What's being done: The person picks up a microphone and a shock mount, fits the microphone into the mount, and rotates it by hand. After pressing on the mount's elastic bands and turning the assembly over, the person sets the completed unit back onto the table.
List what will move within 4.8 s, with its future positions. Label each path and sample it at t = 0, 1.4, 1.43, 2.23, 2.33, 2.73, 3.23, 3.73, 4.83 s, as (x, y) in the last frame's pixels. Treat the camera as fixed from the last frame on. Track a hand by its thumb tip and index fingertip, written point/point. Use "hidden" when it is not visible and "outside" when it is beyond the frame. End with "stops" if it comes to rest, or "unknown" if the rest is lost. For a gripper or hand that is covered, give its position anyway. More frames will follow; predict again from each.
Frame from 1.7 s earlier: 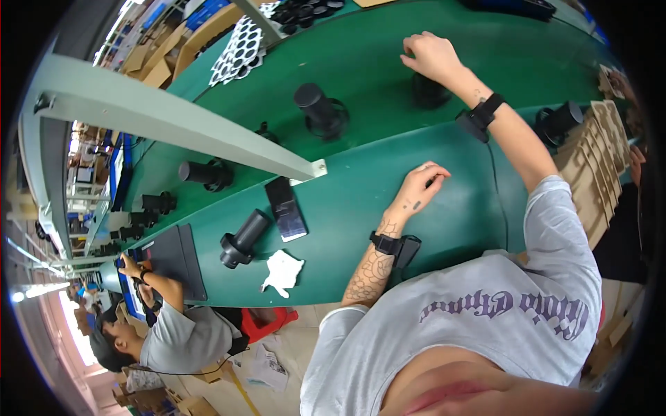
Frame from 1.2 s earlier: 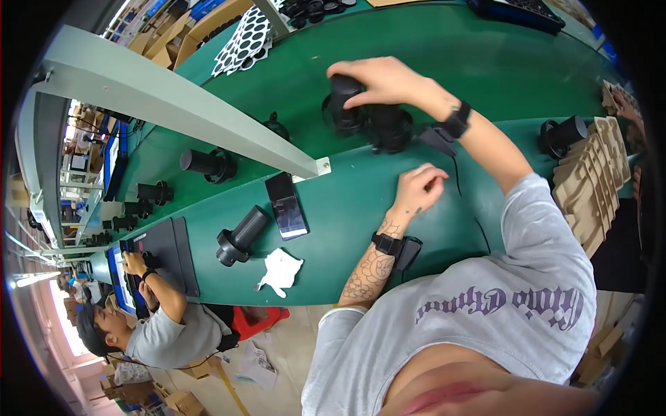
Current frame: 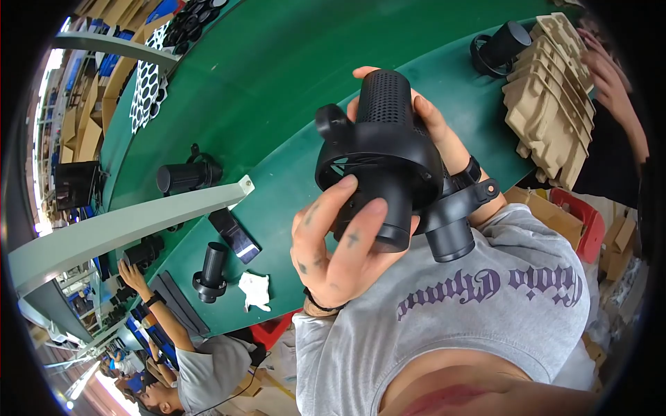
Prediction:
black microphone with shock mount: (447, 211) (430, 139) (425, 134) (415, 152) (415, 153) (413, 161) (441, 170) (469, 112) (480, 121)
black microphone with shock mount: (381, 156) (378, 45) (374, 40) (381, 38) (385, 38) (394, 51) (443, 63) (468, 47) (488, 55)
left hand: (403, 212)/(368, 202) (407, 215)/(351, 183) (418, 217)/(360, 178) (421, 212)/(443, 205) (417, 213)/(451, 211) (438, 230)/(447, 239) (446, 247)/(453, 235) (382, 166)/(406, 149) (356, 156)/(367, 142)
right hand: (424, 94)/(352, 71) (430, 51)/(386, 57) (432, 51)/(388, 58) (446, 43)/(391, 46) (446, 43)/(393, 46) (430, 53)/(385, 51) (447, 66)/(396, 62) (511, 60)/(526, 40) (487, 97)/(488, 89)

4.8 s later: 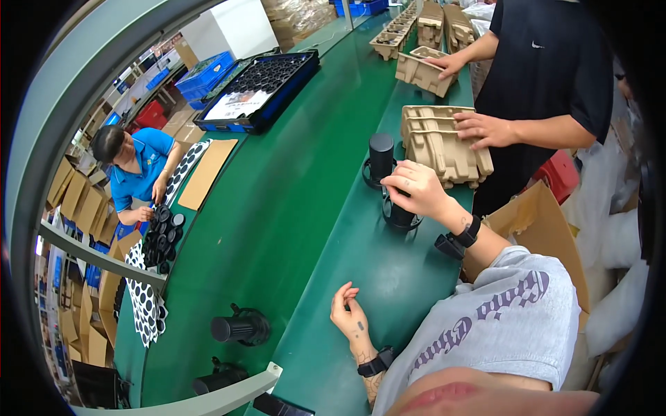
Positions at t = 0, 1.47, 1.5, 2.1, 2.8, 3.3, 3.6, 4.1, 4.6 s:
black microphone with shock mount: (240, 328) (262, 339) (265, 331) (387, 281) (405, 312) (406, 309) (405, 304) (372, 294) (348, 286)
black microphone with shock mount: (220, 379) (222, 366) (220, 362) (314, 306) (340, 315) (341, 308) (346, 313) (355, 310) (307, 214)
left hand: (347, 299)/(348, 284) (352, 270)/(352, 260) (351, 270)/(351, 261) (326, 321)/(285, 327) (377, 340)/(352, 335) (381, 335)/(393, 320) (400, 334)/(411, 331) (418, 323)/(423, 322) (385, 316)/(333, 335)
right hand: (394, 187)/(389, 182) (230, 329)/(208, 333) (228, 316)/(206, 318) (341, 236)/(318, 225) (332, 262)/(297, 274) (334, 254)/(294, 271) (337, 259)/(297, 280) (340, 257)/(297, 281) (327, 200)/(302, 225)

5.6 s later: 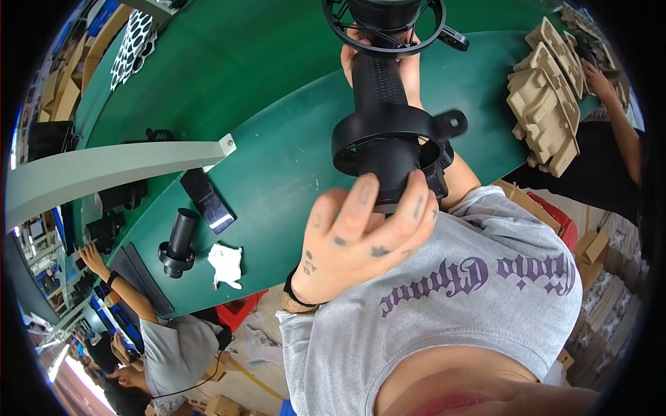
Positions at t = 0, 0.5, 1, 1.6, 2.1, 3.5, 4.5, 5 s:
black microphone with shock mount: (385, 133) (386, 143) (399, 140) (427, 127) (295, 89) (269, 95) (358, 131) (376, 140)
black microphone with shock mount: (383, 17) (372, 23) (425, 30) (466, 26) (481, 22) (488, 59) stops
left hand: (392, 199)/(428, 195) (412, 214)/(415, 224) (412, 229)/(422, 225) (404, 222)/(395, 195) (365, 147)/(331, 109) (315, 134)/(273, 109) (394, 191)/(330, 161) (337, 179)/(339, 159)
right hand: (411, 29)/(362, 26) (399, 39)/(351, 39) (424, 48)/(374, 31) (448, 37)/(403, 14) (519, 27)/(531, 11) (414, 59)/(375, 39) (357, 42)/(329, 53) (361, 49)/(334, 58)

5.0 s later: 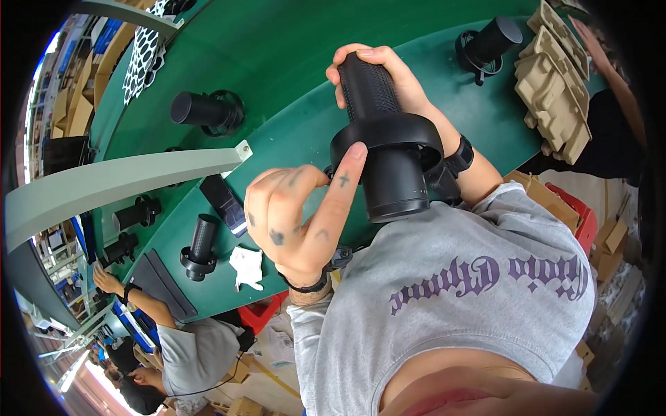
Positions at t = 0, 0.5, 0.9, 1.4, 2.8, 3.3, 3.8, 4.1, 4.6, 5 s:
black microphone with shock mount: (383, 137) (387, 140) (383, 149) (372, 137) (438, 58) (449, 68) (484, 105) (484, 105) hidden hidden
left hand: (347, 178)/(345, 158) (350, 159)/(352, 166) (345, 170)/(347, 181) (343, 166)/(336, 169) (321, 126)/(308, 103) (331, 123)/(332, 110) (331, 125)/(334, 119) (329, 130)/(332, 123) (332, 133)/(335, 125) (329, 127)/(331, 113)
right hand: (362, 49)/(336, 61) (368, 51)/(338, 62) (361, 56)/(325, 69) (359, 55)/(327, 64) (444, 28)/(437, 14) unknown

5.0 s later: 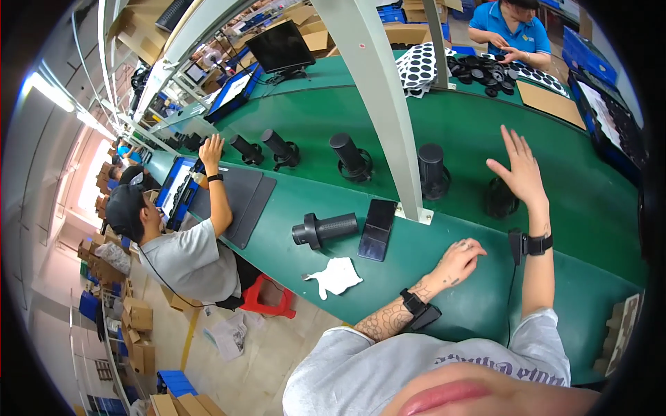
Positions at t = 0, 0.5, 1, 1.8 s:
black microphone with shock mount: (501, 196) (506, 201) (502, 203) (514, 198)
left hand: (473, 259)/(483, 253) (496, 204)/(504, 181) (476, 181)/(485, 161) (461, 127)/(448, 128)
right hand: (492, 163)/(505, 126) (473, 161)/(484, 164) (476, 153)/(488, 154) (490, 148)/(497, 142)

